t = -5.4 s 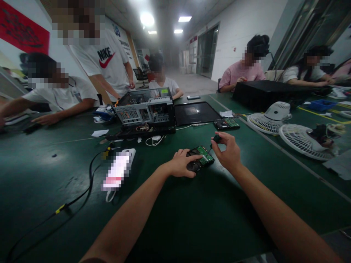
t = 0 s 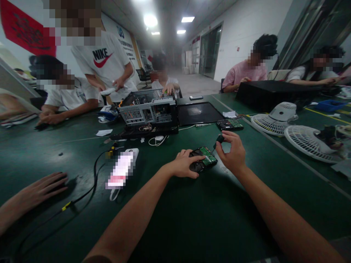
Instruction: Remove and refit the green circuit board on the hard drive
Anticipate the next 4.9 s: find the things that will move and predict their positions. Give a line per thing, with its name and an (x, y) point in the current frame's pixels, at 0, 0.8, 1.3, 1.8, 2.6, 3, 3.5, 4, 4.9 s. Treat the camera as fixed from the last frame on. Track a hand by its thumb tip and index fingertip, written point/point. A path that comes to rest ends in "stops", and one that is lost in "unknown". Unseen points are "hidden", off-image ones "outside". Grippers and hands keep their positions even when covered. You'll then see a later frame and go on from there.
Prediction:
black hard drive: (203, 160) (203, 160) (203, 160) (203, 160) (199, 161) (198, 158) (193, 148) (202, 152) (263, 142)
green circuit board: (208, 154) (208, 154) (208, 154) (208, 154) (204, 156) (201, 155) (194, 143) (201, 140) (259, 133)
dark-handled screwdriver: (218, 142) (217, 143) (219, 144) (219, 143) (226, 142) (217, 160) (196, 178) stops
left hand: (198, 177)/(205, 157) (198, 177)/(205, 157) (198, 178)/(205, 157) (204, 179)/(206, 157) (199, 175)/(201, 154) (200, 171)/(194, 144) (198, 155)/(183, 136) (208, 154)/(193, 138) (199, 159)/(201, 154)
right hand: (218, 144)/(222, 136) (218, 144)/(221, 135) (218, 143)/(223, 136) (218, 144)/(221, 134) (223, 140)/(228, 132) (212, 155)/(214, 153) (204, 146)/(198, 150) (212, 142)/(198, 145) (268, 130)/(260, 135)

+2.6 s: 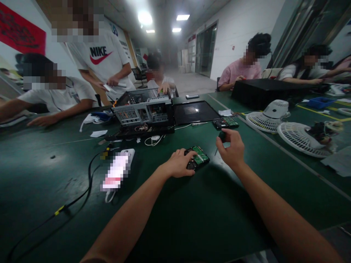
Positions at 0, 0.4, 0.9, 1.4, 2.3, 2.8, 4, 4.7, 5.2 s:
black hard drive: (196, 159) (194, 157) (189, 146) (198, 150) (258, 139) (253, 137) (216, 154) (199, 167) (192, 169)
green circuit board: (200, 154) (198, 153) (190, 142) (196, 139) (253, 130) (245, 129) (227, 141) stops
dark-handled screwdriver: (220, 140) (213, 158) (191, 176) (191, 176) (191, 176) (191, 176) (191, 176) (179, 168) (179, 166)
left hand: (195, 173)/(197, 153) (197, 169)/(191, 143) (194, 154)/(179, 135) (204, 153)/(189, 137) (195, 157)/(197, 153) (195, 158)/(198, 154) (186, 158)/(194, 151) (185, 161)/(188, 156) (183, 156)/(189, 150)
right hand: (219, 138)/(223, 130) (208, 153)/(210, 151) (199, 144)/(194, 148) (208, 140)/(194, 143) (262, 127)/(254, 132) (251, 126)/(246, 133) (224, 143)/(214, 144) (209, 161)/(208, 162) (223, 171)/(222, 167)

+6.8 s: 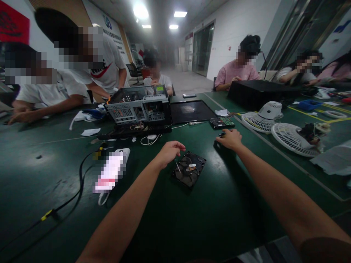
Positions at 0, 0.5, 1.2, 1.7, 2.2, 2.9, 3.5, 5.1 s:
green circuit board: (222, 136) (208, 132) (217, 140) (209, 146) (204, 152) (210, 143) (212, 140) (194, 153)
dark-handled screwdriver: (177, 162) (173, 159) (171, 162) (155, 169) (154, 183) stops
left hand: (179, 153)/(186, 148) (178, 153)/(184, 148) (176, 151)/(182, 147) (174, 161)/(172, 150) (173, 180)/(177, 164) (182, 183)/(182, 152) (176, 177)/(182, 151) (190, 157)/(197, 144)
right hand: (217, 136)/(223, 131) (204, 135)/(210, 132) (213, 141)/(219, 138) (212, 137)/(206, 138) (208, 144)/(200, 146) (222, 135)/(215, 135) (221, 132)/(215, 135) (200, 149)/(202, 142)

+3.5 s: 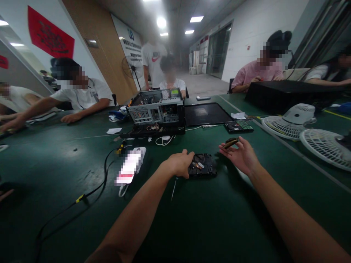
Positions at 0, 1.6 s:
green circuit board: (231, 143) (209, 154)
left hand: (189, 179)/(196, 153) (204, 160)/(211, 147)
right hand: (239, 136)/(231, 139) (215, 153)/(217, 146)

